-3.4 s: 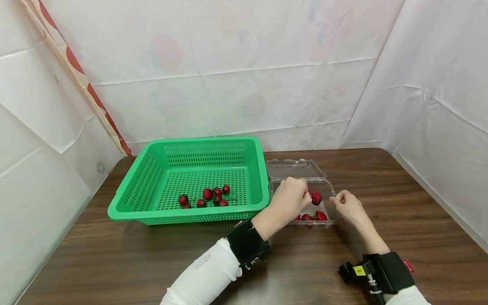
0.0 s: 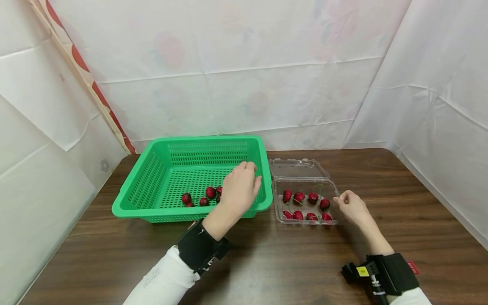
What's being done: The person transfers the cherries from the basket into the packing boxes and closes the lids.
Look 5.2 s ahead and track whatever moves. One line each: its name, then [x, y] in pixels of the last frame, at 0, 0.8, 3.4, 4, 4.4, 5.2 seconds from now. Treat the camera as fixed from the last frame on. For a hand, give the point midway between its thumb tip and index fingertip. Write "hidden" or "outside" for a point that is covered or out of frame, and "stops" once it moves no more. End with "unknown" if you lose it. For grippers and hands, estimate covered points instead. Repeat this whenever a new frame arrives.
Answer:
pair of dark red cherries: [188, 201] hidden hidden [189, 188] [188, 182] [205, 178]
left hand: [252, 175] [209, 175] [185, 205] [185, 196] [185, 190] [204, 175]

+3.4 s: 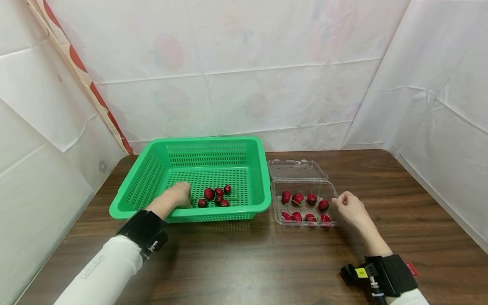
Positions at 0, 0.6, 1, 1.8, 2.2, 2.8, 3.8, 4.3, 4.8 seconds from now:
pair of dark red cherries: hidden [188, 189] [186, 183] [203, 179] [218, 181] [244, 187] [302, 204] hidden hidden
left hand: [184, 206] [184, 198] [183, 191] [202, 176] [218, 178] [245, 184] [301, 197] [315, 202] [321, 203]

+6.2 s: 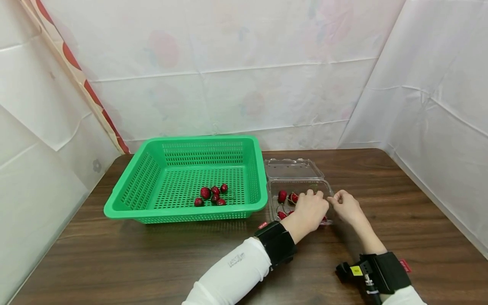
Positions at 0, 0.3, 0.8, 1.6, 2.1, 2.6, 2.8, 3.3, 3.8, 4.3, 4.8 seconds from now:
left hand: [316, 213] [316, 214] [317, 214] [316, 207] [307, 192] [287, 185] [277, 184] [252, 183] [229, 183] [216, 195] [214, 200]

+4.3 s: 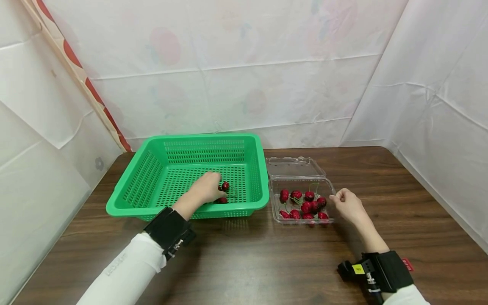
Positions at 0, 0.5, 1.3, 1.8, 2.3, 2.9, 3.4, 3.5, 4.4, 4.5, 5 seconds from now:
bunch of four red cherries: [223, 192] [223, 192] [223, 193] [223, 194] [223, 191] [224, 184] [226, 178] [226, 178] [242, 173] [247, 173] [266, 181]
left hand: [217, 194] [216, 198] [214, 197] [211, 198] [214, 194] [216, 185] [216, 179] [216, 178] [231, 177] [235, 179] [257, 186]

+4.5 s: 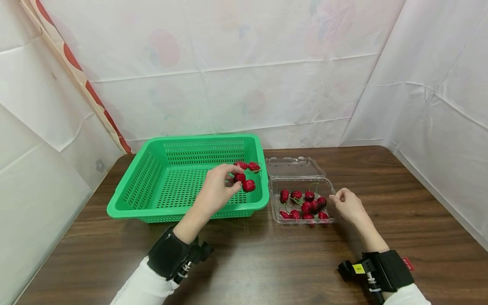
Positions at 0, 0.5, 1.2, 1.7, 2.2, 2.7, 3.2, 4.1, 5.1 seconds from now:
bunch of four red cherries: [246, 174] [266, 182] [299, 191] [304, 195] [303, 202] [301, 205] stops
left hand: [235, 179] [257, 186] [289, 197] [295, 200] [293, 204] [288, 213] [286, 212] [294, 207] [251, 187]

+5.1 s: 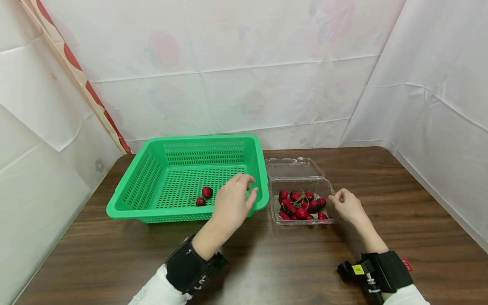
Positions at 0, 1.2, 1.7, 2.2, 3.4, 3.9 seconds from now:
left hand: [250, 187] [205, 186] [203, 196] [204, 196] [199, 200] [199, 198]

